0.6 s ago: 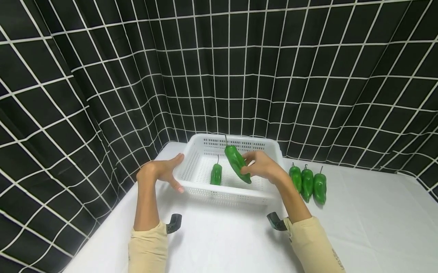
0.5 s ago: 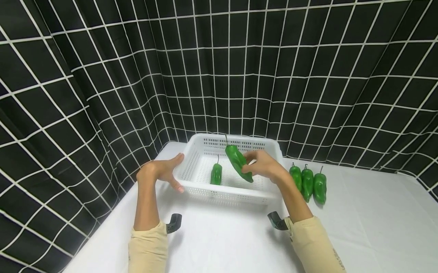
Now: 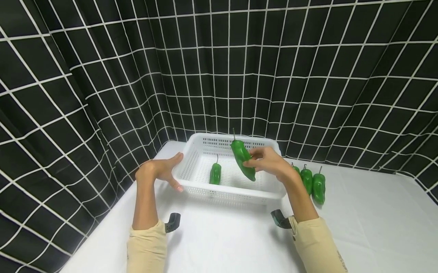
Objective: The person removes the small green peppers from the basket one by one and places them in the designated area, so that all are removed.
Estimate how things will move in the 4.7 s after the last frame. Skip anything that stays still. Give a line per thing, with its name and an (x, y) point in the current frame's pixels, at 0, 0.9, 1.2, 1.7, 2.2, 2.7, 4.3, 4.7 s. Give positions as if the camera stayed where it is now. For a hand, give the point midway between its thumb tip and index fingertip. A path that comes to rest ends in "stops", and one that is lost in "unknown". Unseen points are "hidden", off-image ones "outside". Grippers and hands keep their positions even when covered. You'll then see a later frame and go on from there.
green pepper: (243, 159) (249, 159) (250, 157) (250, 156) (273, 148) (302, 149) (332, 191) (332, 191)
right hand: (249, 161) (255, 161) (256, 160) (257, 158) (279, 147) (311, 148) (342, 192) (341, 192)

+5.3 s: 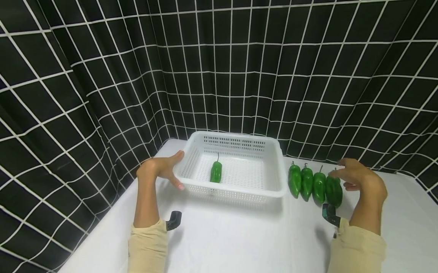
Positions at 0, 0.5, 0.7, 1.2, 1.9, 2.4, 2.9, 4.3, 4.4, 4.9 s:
green pepper: (216, 174) (216, 174) (216, 174) (216, 174) (221, 171) (221, 176) (228, 171) (230, 159) (230, 159) (234, 159)
right hand: (340, 170) (294, 152) (273, 151) (226, 169) (220, 176) (225, 180) (235, 174) (238, 160) (239, 160) (242, 160)

